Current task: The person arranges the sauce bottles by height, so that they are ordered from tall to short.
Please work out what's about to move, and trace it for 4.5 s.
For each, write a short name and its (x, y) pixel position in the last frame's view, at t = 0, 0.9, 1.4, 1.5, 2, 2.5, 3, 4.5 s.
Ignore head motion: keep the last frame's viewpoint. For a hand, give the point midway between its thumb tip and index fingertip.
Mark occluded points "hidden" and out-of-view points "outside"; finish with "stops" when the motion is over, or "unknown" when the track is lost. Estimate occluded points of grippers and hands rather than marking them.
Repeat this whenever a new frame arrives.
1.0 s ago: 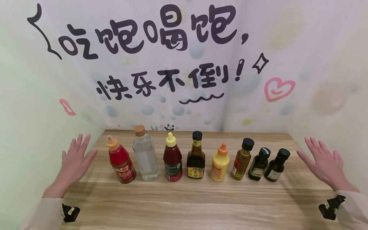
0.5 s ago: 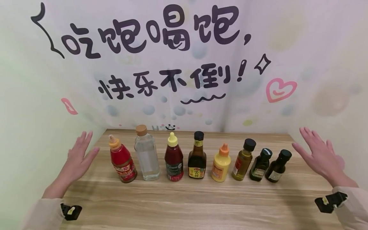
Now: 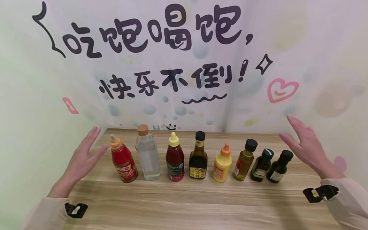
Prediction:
left hand: (104, 136) (112, 135) (115, 138) (116, 139) (118, 141) (120, 141) (121, 142) (121, 145)
right hand: (282, 125) (236, 112) (200, 109) (194, 110) (170, 108) (153, 115) (140, 127) (140, 130)

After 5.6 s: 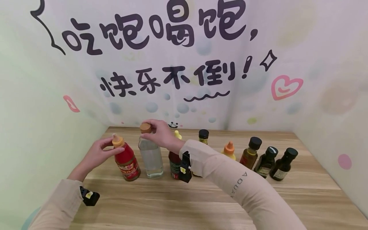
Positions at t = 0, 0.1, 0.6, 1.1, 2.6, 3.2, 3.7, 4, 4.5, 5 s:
clear glass bottle with tan cap: (151, 153) (151, 154) (149, 148) (143, 132) (139, 132) stops
right hand: (141, 130) (140, 130) (138, 123) (133, 107) (130, 110) (132, 108) (133, 100) (133, 90) (133, 87) (162, 97)

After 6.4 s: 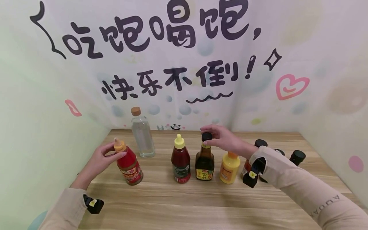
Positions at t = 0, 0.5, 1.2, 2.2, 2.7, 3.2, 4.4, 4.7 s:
red sauce bottle with orange cap: (129, 164) (129, 165) (130, 164) (155, 142) (160, 140) (164, 136) stops
left hand: (124, 147) (124, 147) (125, 146) (155, 124) (161, 123) (161, 119) (164, 122) (164, 122)

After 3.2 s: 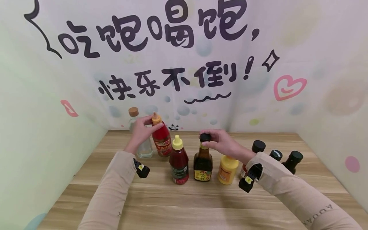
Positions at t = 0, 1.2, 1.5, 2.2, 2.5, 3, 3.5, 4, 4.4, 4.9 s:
left hand: (159, 119) (162, 123) (162, 123) (162, 123) (163, 122) (162, 122) (159, 121) (155, 119) (157, 120) (170, 130)

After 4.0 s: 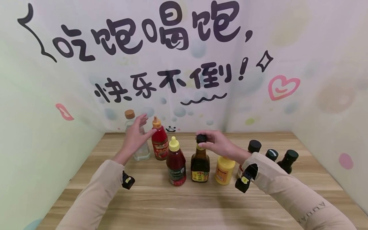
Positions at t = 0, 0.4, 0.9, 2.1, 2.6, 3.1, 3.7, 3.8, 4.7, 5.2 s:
dark red sauce bottle with yellow cap: (176, 164) (176, 164) (176, 164) (176, 164) (176, 165) (176, 164) (175, 164) (175, 162) (177, 143) (182, 140)
left hand: (151, 121) (154, 122) (166, 132) (177, 146) (177, 145) (179, 145) (178, 145) (177, 142) (181, 123) (184, 121)

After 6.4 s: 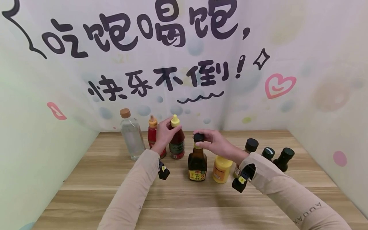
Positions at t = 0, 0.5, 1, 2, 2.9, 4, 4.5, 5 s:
soy sauce bottle with yellow label: (197, 160) (198, 160) (197, 160) (197, 162) (196, 148) (196, 142) stops
right hand: (193, 139) (193, 139) (193, 139) (193, 141) (192, 128) (193, 123) stops

